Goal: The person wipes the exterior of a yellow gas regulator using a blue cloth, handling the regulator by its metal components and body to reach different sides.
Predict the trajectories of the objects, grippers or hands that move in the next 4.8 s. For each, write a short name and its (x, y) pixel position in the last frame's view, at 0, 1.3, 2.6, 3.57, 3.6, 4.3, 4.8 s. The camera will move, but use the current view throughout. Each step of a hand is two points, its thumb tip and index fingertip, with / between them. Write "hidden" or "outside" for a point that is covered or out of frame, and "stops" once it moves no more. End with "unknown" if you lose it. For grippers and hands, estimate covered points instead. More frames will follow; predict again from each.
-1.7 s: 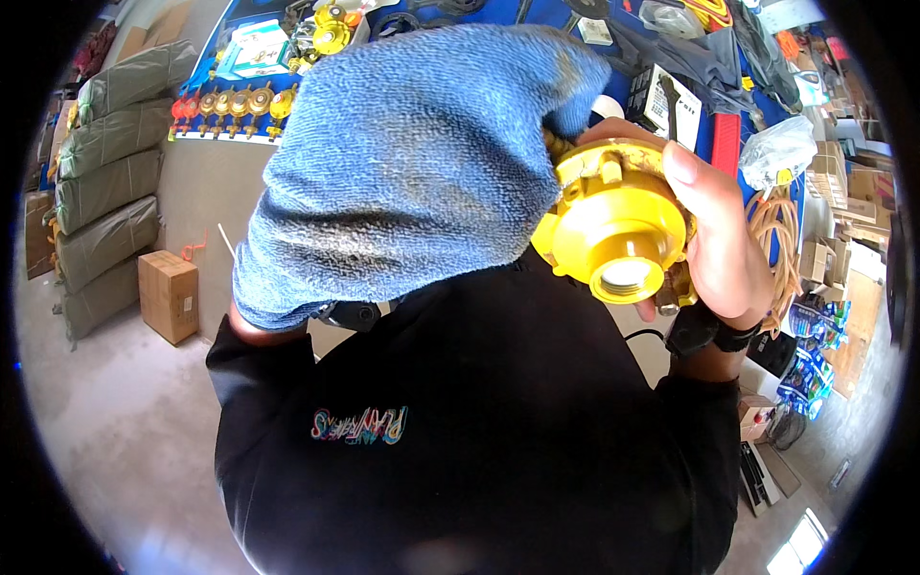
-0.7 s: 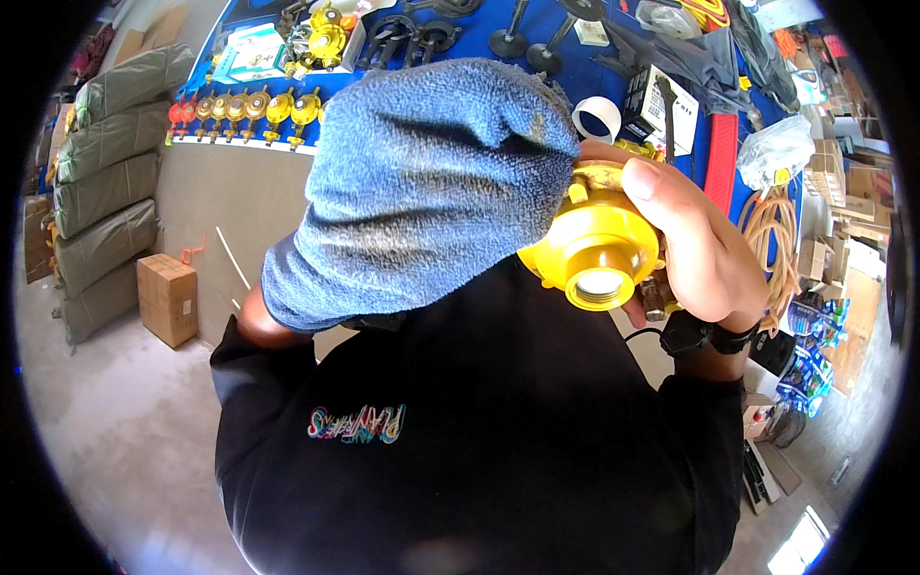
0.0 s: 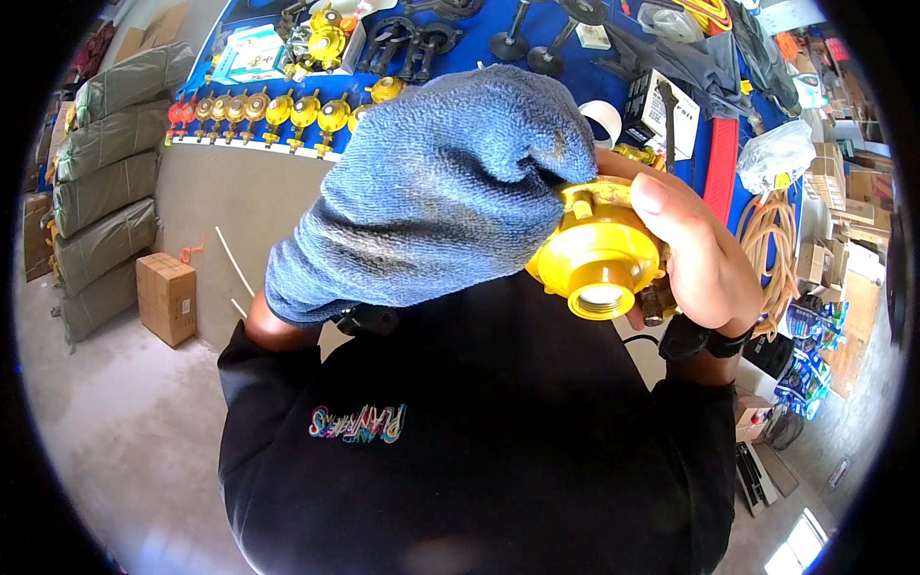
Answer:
yellow gas regulator: (597, 247) (590, 196) (617, 170) (625, 183) (623, 180) (624, 180) (625, 165)
blue cloth: (434, 194) (412, 197) (435, 235) (415, 214) (411, 218) (415, 207) (444, 235)
left hand: (538, 188)/(564, 157) (505, 169)/(524, 101) (545, 179)/(546, 158) (441, 213)/(439, 174) (444, 210)/(446, 175) (467, 213)/(469, 167) (501, 239)/(512, 196)
right hand: (632, 167)/(565, 195) (676, 118)/(547, 145) (749, 170)/(590, 130) (731, 161)/(570, 121) (731, 159)/(569, 121) (729, 155)/(585, 136) (732, 166)/(608, 118)

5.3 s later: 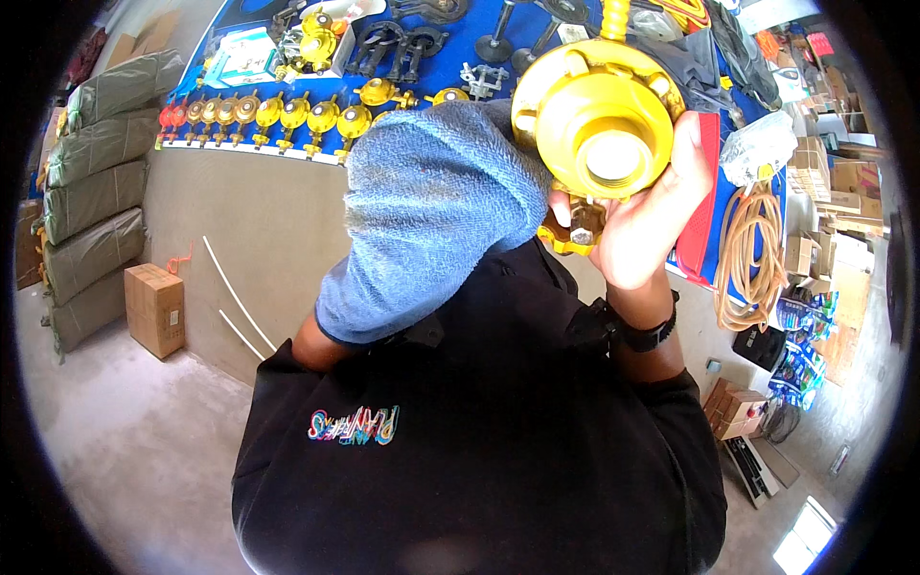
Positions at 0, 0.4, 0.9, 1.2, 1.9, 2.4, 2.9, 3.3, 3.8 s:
yellow gas regulator: (599, 126) (582, 117) (592, 109) (592, 110) (594, 114) (581, 108) stops
blue cloth: (431, 213) (425, 204) (438, 199) (436, 197) (440, 192) (433, 199) (439, 196) (432, 181) (429, 179)
left hand: (559, 189)/(535, 165) (509, 187)/(513, 161) (566, 189)/(553, 135) (546, 193)/(539, 158) (530, 188)/(532, 158) (515, 183)/(511, 152) (549, 195)/(534, 164) (521, 191)/(521, 153) (514, 185)/(511, 146)
right hand: (699, 108)/(586, 87) (670, 91)/(548, 95) (690, 83)/(592, 70) (683, 84)/(580, 76) (685, 96)/(580, 83) (670, 79)/(559, 75) (660, 70)/(558, 75) (660, 73)/(553, 90) (655, 70)/(551, 78)

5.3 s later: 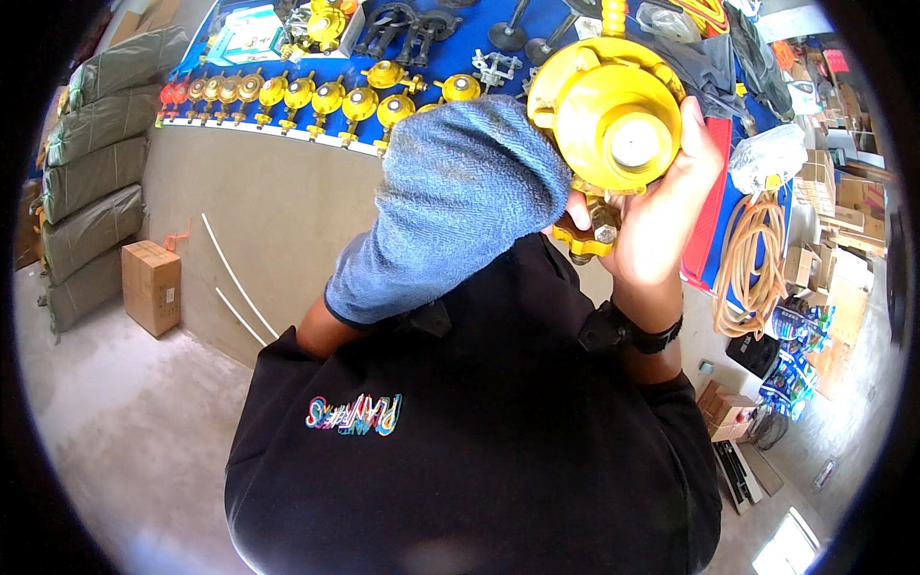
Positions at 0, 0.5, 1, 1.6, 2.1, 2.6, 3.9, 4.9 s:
yellow gas regulator: (605, 124) (602, 131) (597, 127) (601, 131) (604, 135) (604, 140) (585, 168) (611, 150)
blue cloth: (453, 198) (450, 211) (443, 208) (451, 202) (445, 203) (446, 214) (424, 202) (423, 185)
left hand: (563, 207)/(557, 167) (557, 213)/(554, 172) (542, 211)/(540, 175) (571, 221)/(573, 182) (539, 210)/(532, 183) (531, 216)/(539, 186) (490, 189)/(513, 161) (522, 198)/(536, 157)
right hand: (690, 97)/(590, 89) (696, 102)/(587, 99) (681, 96)/(570, 96) (685, 101)/(584, 89) (693, 107)/(578, 109) (688, 113)/(579, 109) (627, 117)/(564, 158) (688, 107)/(581, 112)

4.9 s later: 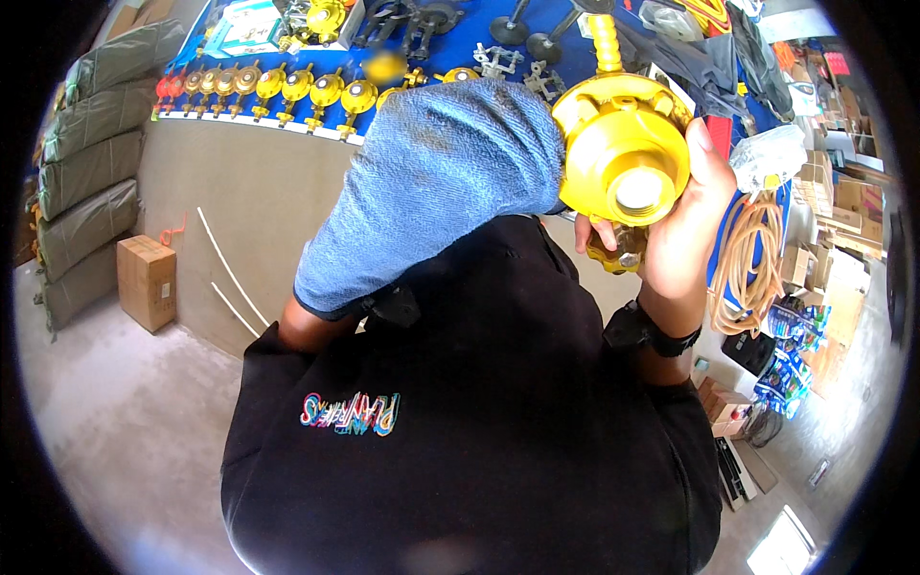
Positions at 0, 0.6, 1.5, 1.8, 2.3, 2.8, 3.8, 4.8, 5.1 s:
yellow gas regulator: (621, 149) (619, 154) (620, 159) (611, 166) (620, 162) (639, 144) (623, 135) (625, 142) (626, 144)
blue cloth: (431, 180) (447, 188) (453, 191) (444, 196) (450, 195) (461, 202) (451, 190) stops
left hand: (531, 195)/(547, 155) (538, 188)/(555, 150) (543, 191)/(553, 152) (537, 210)/(546, 174) (544, 198)/(555, 161) (562, 200)/(572, 161) (555, 191)/(558, 152) (532, 188)/(547, 147) (539, 190)/(548, 147)
right hand: (699, 111)/(592, 110) (693, 118)/(584, 130) (692, 125)/(583, 130) (684, 131)/(577, 138) (692, 126)/(586, 126) (725, 123)/(610, 110) (710, 106)/(593, 103) (714, 113)/(600, 109) (714, 113)/(596, 110)

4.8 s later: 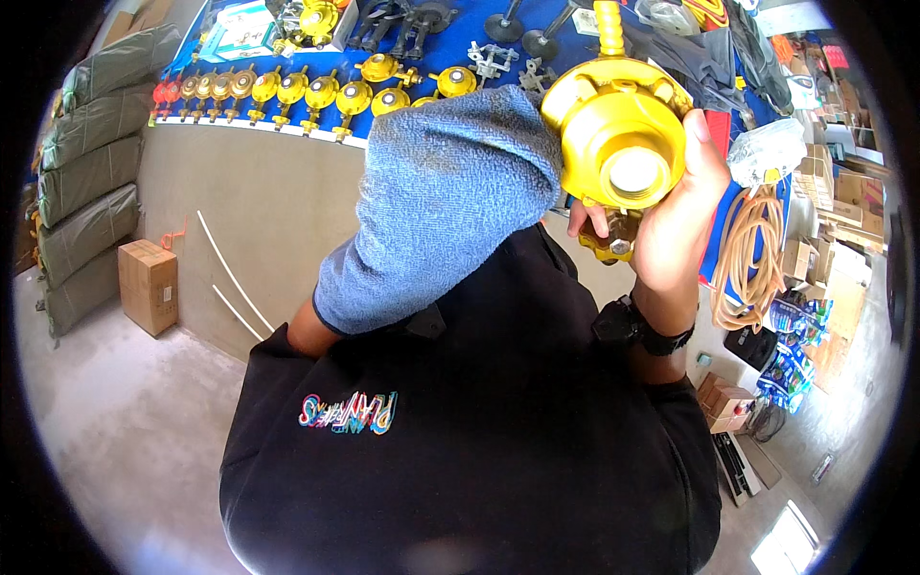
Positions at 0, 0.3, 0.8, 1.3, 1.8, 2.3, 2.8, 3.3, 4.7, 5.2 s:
yellow gas regulator: (617, 138) (618, 140) (657, 133) (656, 128) (634, 126) (626, 133) (613, 113) stops
blue cloth: (438, 198) (438, 196) (449, 181) (427, 167) (439, 156) (443, 167) (445, 171) (454, 189) stops
left hand: (523, 189)/(537, 146) (529, 190)/(538, 146) (545, 175)/(560, 150) (492, 152)/(490, 103) (466, 160)/(466, 114) (503, 172)/(494, 113) (557, 169)/(542, 82) (567, 173)/(553, 80) (570, 148)/(558, 81) (588, 158)/(569, 76)
right hand: (709, 105)/(590, 104) (710, 105)/(586, 106) (732, 112)/(615, 69) (734, 113)/(607, 65) (717, 106)/(592, 65) (697, 98)/(597, 85) (711, 103)/(585, 81) (735, 113)/(615, 69) (636, 109)/(630, 47) (662, 107)/(601, 68)

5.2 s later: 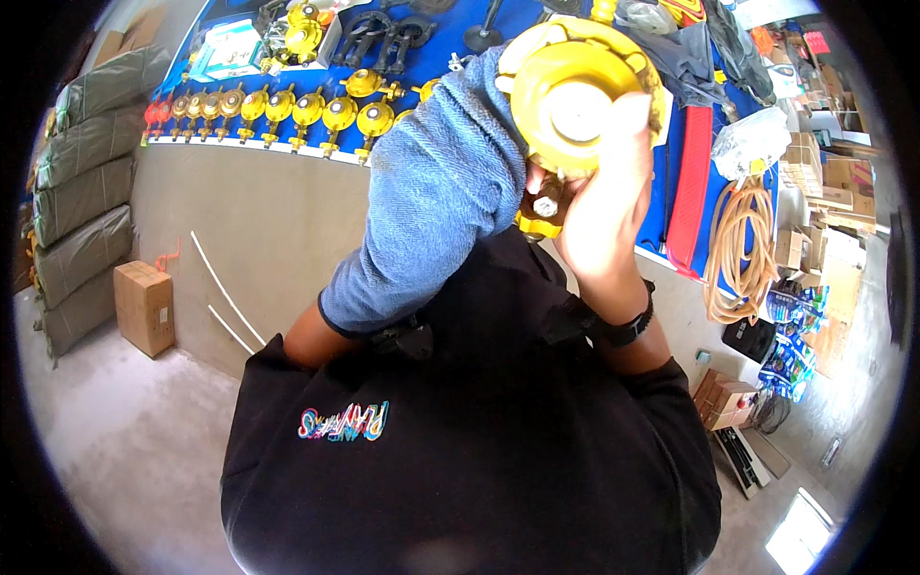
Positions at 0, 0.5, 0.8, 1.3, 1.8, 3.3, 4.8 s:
yellow gas regulator: (578, 106) (580, 107) (584, 102) (586, 97) (585, 92) (592, 112) (614, 105)
blue cloth: (431, 194) (435, 188) (431, 186) (441, 181) (434, 169) (442, 191) (451, 206)
left hand: (555, 153)/(531, 76) (533, 147)/(513, 79) (546, 145)/(522, 75) (548, 135)/(523, 65) (531, 147)/(529, 58) (552, 142)/(540, 92) (550, 183)/(563, 122)
right hand: (616, 93)/(560, 65) (608, 100)/(577, 51) (652, 89)/(558, 72) (630, 93)/(563, 64) (673, 70)/(560, 66) (652, 104)/(592, 62) (682, 113)/(631, 71)

